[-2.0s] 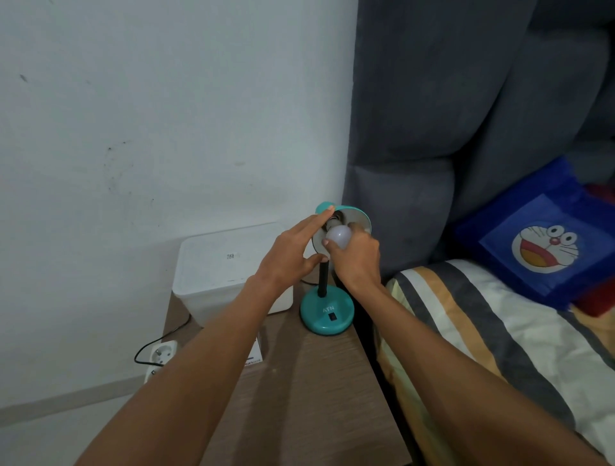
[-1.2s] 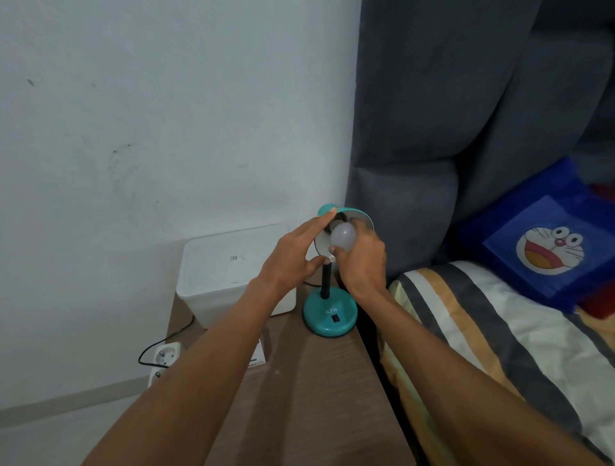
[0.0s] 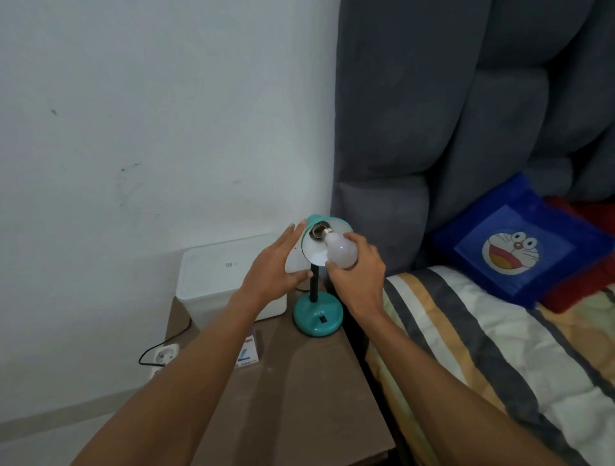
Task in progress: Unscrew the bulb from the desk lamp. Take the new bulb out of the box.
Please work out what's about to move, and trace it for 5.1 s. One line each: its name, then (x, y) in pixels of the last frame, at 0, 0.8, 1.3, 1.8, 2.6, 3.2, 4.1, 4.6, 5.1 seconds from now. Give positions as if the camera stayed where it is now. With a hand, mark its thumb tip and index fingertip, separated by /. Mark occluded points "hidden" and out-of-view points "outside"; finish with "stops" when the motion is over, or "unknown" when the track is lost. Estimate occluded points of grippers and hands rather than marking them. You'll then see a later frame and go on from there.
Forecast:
white light bulb: (339, 249) (285, 334) (286, 339) hidden hidden hidden hidden hidden hidden
white light bulb: hidden hidden hidden hidden hidden (244, 330) (245, 323) (259, 319) (274, 349)
purple and white bulb carton: (248, 351) (248, 351) (238, 338) stops
left hand: (314, 273)/(304, 218) (254, 338)/(225, 302) (253, 347)/(234, 314) (252, 350)/(229, 314) (251, 349)/(227, 312) (251, 349)/(228, 313) (251, 351)/(228, 310) (252, 352)/(225, 309) (253, 350)/(227, 315)
right hand: (330, 264)/(345, 235) (287, 341)/(293, 320) (282, 343)/(288, 334) (242, 333)/(235, 316) (236, 334)/(239, 328) (238, 298)/(242, 294) (239, 322)/(235, 311) (262, 287)/(250, 284) (248, 329)/(247, 320)

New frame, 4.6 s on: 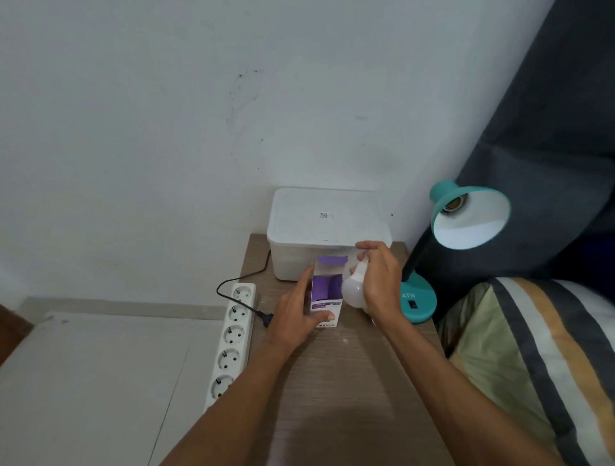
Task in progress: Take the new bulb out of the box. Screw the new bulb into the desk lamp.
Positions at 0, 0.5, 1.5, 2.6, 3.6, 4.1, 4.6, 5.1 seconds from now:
white light bulb: (356, 287) (362, 324) (352, 329) (479, 255) (466, 223) (475, 219) stops
purple and white bulb carton: (327, 299) (327, 299) (328, 298) (348, 321) stops
left hand: (334, 318)/(314, 264) (335, 317)/(312, 270) (334, 317)/(324, 272) (443, 274)/(440, 199) (451, 249)/(471, 186) (454, 246)/(469, 184) stops
right hand: (368, 253)/(355, 246) (339, 294)/(339, 283) (334, 297)/(342, 283) (491, 236)/(477, 228) (462, 230)/(479, 203) (469, 221)/(493, 208) (472, 217)/(494, 207) (480, 213)/(497, 208)

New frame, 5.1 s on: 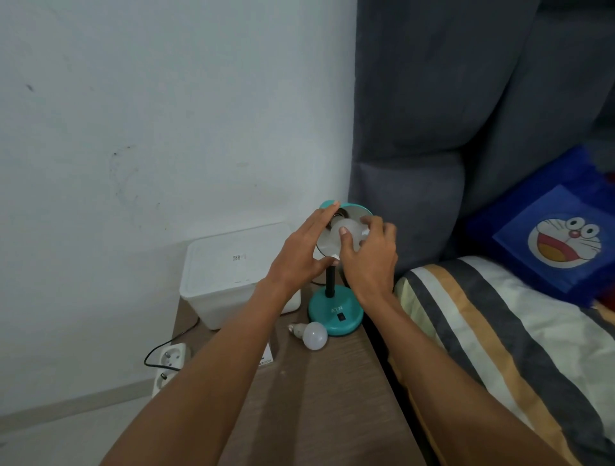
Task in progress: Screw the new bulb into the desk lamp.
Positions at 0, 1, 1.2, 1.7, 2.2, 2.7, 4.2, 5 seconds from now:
right hand: (345, 227)/(361, 218) (344, 227)/(360, 225) (336, 234)/(349, 220) (335, 232)/(350, 216) (336, 230)/(355, 212) (338, 228)/(355, 214) (337, 225)/(353, 213) (328, 241)/(345, 218)

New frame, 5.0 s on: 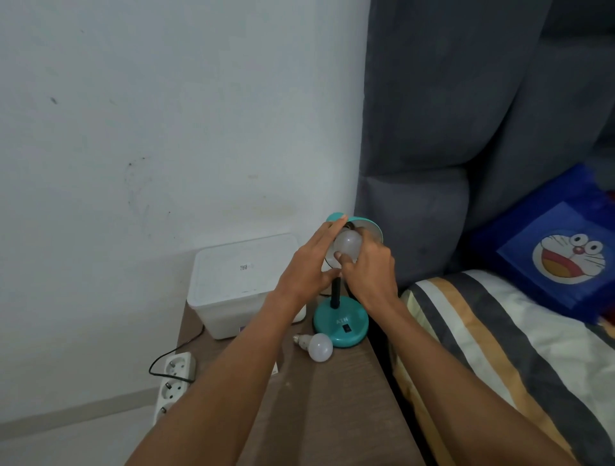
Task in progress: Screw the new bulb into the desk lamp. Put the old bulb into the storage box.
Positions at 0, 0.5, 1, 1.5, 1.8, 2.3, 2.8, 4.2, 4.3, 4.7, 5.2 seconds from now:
white light bulb: (316, 346) (316, 346) (316, 346) (316, 346) (316, 346) (316, 346) hidden (308, 345) (309, 344) (312, 337) (256, 272)
white storage box lid: (244, 267) (244, 267) (244, 267) (243, 268) (242, 262) (229, 290) (269, 436) (283, 462) stops
left hand: (343, 268)/(343, 218) (339, 270)/(326, 208) (241, 286)/(197, 254) (238, 299)/(207, 271) (236, 295)/(204, 268) (220, 339)/(175, 295) outside/(199, 445) (230, 312)/(177, 283) (234, 304)/(184, 279) (236, 295)/(195, 276) (235, 296)/(203, 278)
right hand: (336, 253)/(353, 231) (336, 228)/(356, 206) (245, 274)/(281, 234) (256, 295)/(290, 252) (252, 291)/(291, 246) (240, 334)/(285, 278) outside/(331, 414) (303, 355)/(313, 329) (304, 355)/(314, 328) (306, 349)/(315, 322) (252, 284)/(260, 259)

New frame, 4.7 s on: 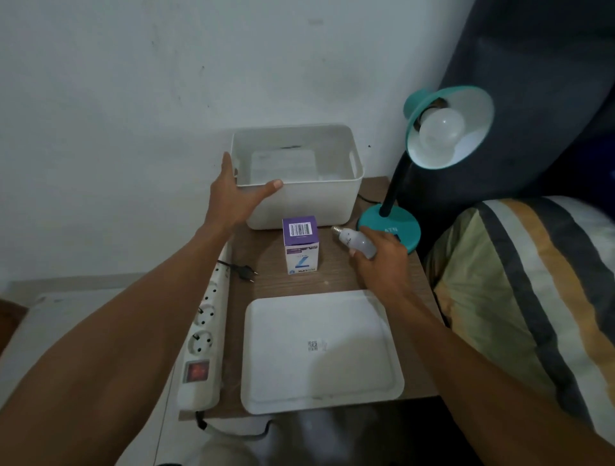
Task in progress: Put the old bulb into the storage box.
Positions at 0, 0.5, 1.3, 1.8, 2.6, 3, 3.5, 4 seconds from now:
white light bulb: (357, 241) (307, 157) (298, 176) (298, 176) (298, 176) hidden hidden hidden
white storage box lid: (319, 349) (319, 349) (319, 349) (319, 349) (313, 325) (293, 210) (290, 145) (294, 153)
left hand: (283, 180)/(234, 156) (282, 182)/(243, 159) (282, 182)/(216, 155) (288, 318)/(260, 305) (292, 348)/(237, 304) (269, 233)/(220, 198) (271, 156)/(236, 139) (273, 162)/(252, 157)
right hand: (352, 251)/(365, 226) (303, 170)/(314, 141) (306, 161)/(318, 141) (357, 291)/(368, 271) (370, 337)/(386, 301) (350, 218)/(371, 184) (333, 149)/(350, 126) (336, 158)/(350, 138)

